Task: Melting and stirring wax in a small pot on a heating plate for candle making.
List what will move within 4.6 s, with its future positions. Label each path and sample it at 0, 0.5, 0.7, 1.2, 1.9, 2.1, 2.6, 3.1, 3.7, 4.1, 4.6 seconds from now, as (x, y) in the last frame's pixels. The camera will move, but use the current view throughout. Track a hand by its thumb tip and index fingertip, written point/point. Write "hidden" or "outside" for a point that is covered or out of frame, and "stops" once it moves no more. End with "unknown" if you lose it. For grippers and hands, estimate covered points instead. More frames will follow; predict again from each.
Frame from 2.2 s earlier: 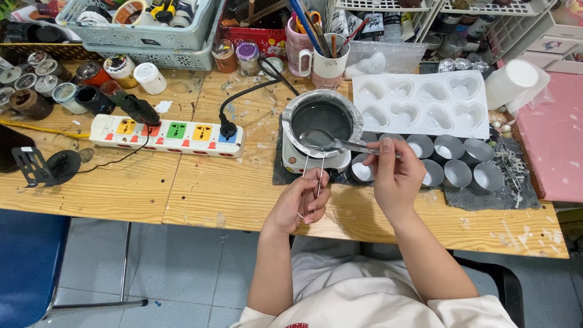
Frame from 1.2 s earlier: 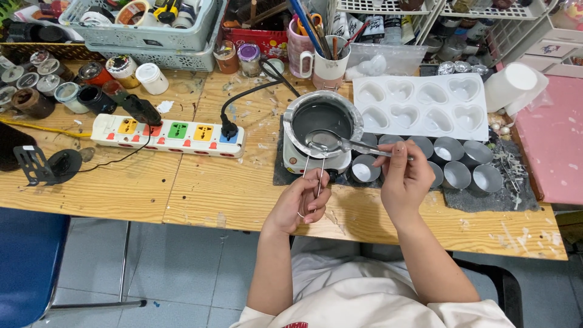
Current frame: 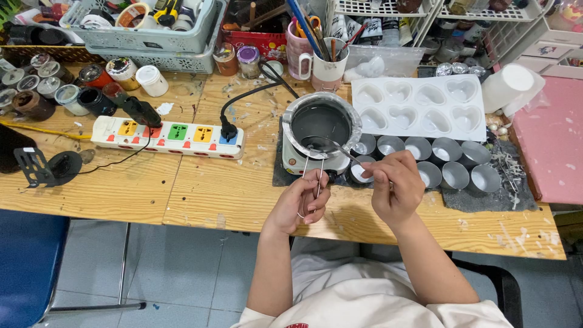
metal spoon: (346, 153) (347, 145) (347, 141) (390, 140) (547, 155) (533, 150) (362, 118) (350, 132) (345, 139) (355, 135) (349, 136)
right hand: (373, 165)/(369, 165) (390, 130)/(375, 141) (393, 125)/(378, 136) (445, 134)/(428, 141) (569, 164)/(556, 166) (577, 164)/(557, 162) (380, 131)/(379, 128) (377, 116)/(366, 126) (351, 136)/(351, 131) (371, 122)/(366, 130) (381, 115)/(367, 128)

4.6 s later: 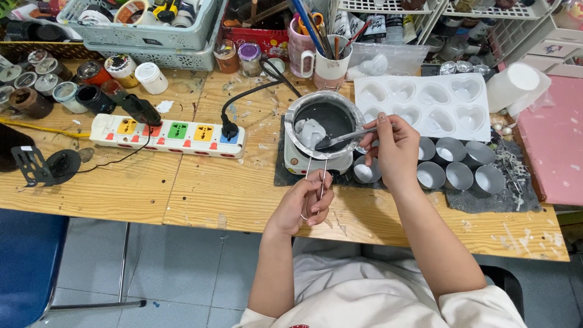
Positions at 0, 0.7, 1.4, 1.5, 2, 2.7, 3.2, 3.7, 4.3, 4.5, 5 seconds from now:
metal spoon: (350, 136) (356, 124) (351, 122) (351, 126) (355, 135) (350, 120) (355, 138) (344, 117) (350, 124) (348, 137) (347, 116)
left hand: (318, 182)/(324, 187) (317, 182)/(325, 188) (317, 182)/(325, 187) (317, 182)/(324, 187) (318, 181)/(325, 187) (317, 182)/(324, 187) (317, 182)/(324, 188) (313, 177)/(323, 190) (310, 171)/(324, 188) stops
right hand: (383, 115)/(368, 128) (381, 116)/(371, 121) (358, 136)/(359, 132) (361, 134)/(362, 133) (381, 113)/(368, 129) (365, 124)/(365, 124) (368, 126)/(365, 132) (354, 123)/(351, 114) (364, 126)/(371, 123) (355, 130)/(364, 131) (356, 92)/(362, 106)

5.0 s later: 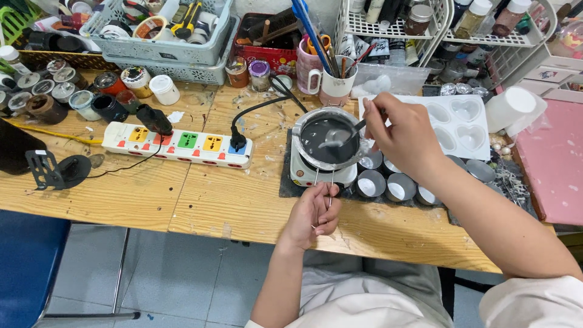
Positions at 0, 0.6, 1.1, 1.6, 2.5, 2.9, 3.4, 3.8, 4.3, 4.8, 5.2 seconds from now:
metal spoon: (355, 129) (352, 125) (341, 120) (350, 127) (311, 115) (326, 132) (358, 118) (363, 136) (352, 143) (357, 120) (340, 127)
left hand: (319, 181)/(334, 196) (324, 181)/(341, 195) (323, 182)/(340, 197) (322, 181)/(339, 196) (320, 182)/(330, 198) (315, 184)/(329, 196) (315, 185)/(324, 198) (314, 181)/(324, 197) (315, 182)/(329, 194) (251, 168)/(287, 162) (228, 161)/(264, 155)
right hand: (364, 108)/(370, 120) (352, 89)/(359, 101) (340, 102)/(345, 104) (349, 85)/(361, 92) (304, 100)/(313, 98) (338, 121)/(333, 119) (376, 119)/(370, 113) (385, 136)/(380, 131) (362, 136)/(364, 140) (366, 111)/(370, 112) (339, 96)/(350, 103)

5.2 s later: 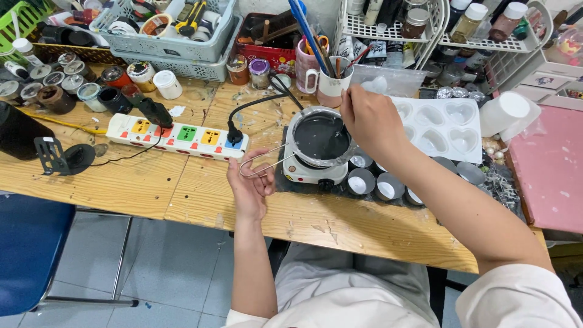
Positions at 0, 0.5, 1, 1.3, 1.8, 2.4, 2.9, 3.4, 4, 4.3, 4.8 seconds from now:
metal spoon: (343, 126) (325, 105) (303, 111) (301, 130) (317, 156) (325, 108) (301, 128) (337, 149) (329, 125) (326, 121) (337, 111)
left hand: (233, 156)/(268, 152) (246, 144)/(264, 145) (247, 136)/(264, 138) (246, 135)/(263, 138) (245, 135)/(262, 138) (244, 138)/(261, 141) (244, 138)/(262, 141) (244, 138)/(262, 140) (230, 153)/(267, 156) (255, 152)/(290, 158) (270, 164)/(297, 164)
right hand: (343, 95)/(354, 102) (320, 82)/(332, 86) (293, 101)/(301, 97) (293, 127)/(293, 120) (323, 160)/(316, 155) (323, 93)/(329, 94) (299, 121)/(294, 120) (350, 146)/(341, 143) (341, 124)/(334, 122) (341, 116)/(330, 116) (358, 95)/(350, 97)

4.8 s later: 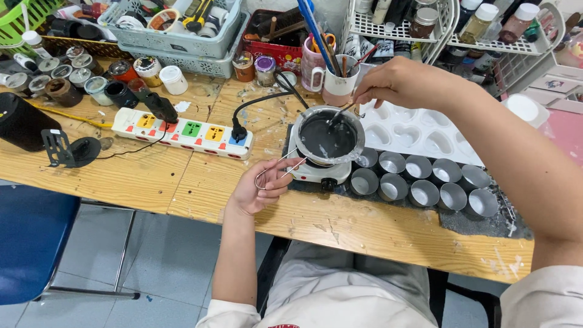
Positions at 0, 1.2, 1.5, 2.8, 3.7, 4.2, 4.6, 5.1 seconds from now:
metal spoon: (343, 110) (358, 119) (363, 138) (360, 143) (369, 138) (368, 137) (367, 137) (365, 141)
small metal melting pot with wire handle: (329, 135) (331, 133) (332, 132) (334, 132) (338, 132) stops
left hand: (275, 160)/(302, 162) (310, 175)/(318, 185) (319, 176)/(329, 185) (341, 176)/(352, 185) (350, 176)/(361, 186) stops
right hand: (365, 95)/(357, 97) (378, 121)/(375, 115) (382, 133)/(378, 132) (374, 138)/(373, 140) (382, 130)/(375, 134) (398, 128)/(388, 131) (395, 137)/(386, 137) (380, 154)/(379, 149)

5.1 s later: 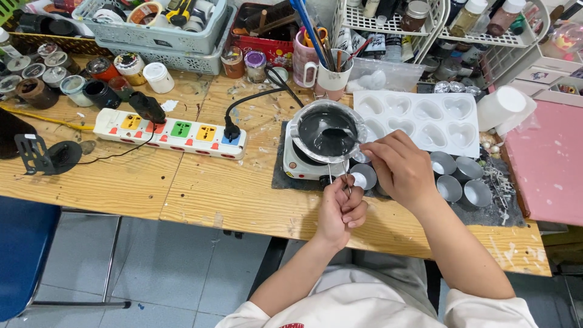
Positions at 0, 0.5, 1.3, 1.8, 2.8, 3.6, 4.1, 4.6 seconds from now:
metal spoon: (352, 138) (359, 140) (362, 130) (350, 137) (335, 138) (358, 143) (367, 127) (359, 147)
right hand: (368, 151)/(366, 147) (372, 132)/(366, 135) (391, 125)/(383, 127) (365, 145)/(362, 142) (345, 155)/(344, 147) (374, 134)/(366, 138) (395, 125)/(387, 127) (371, 139)/(364, 143)

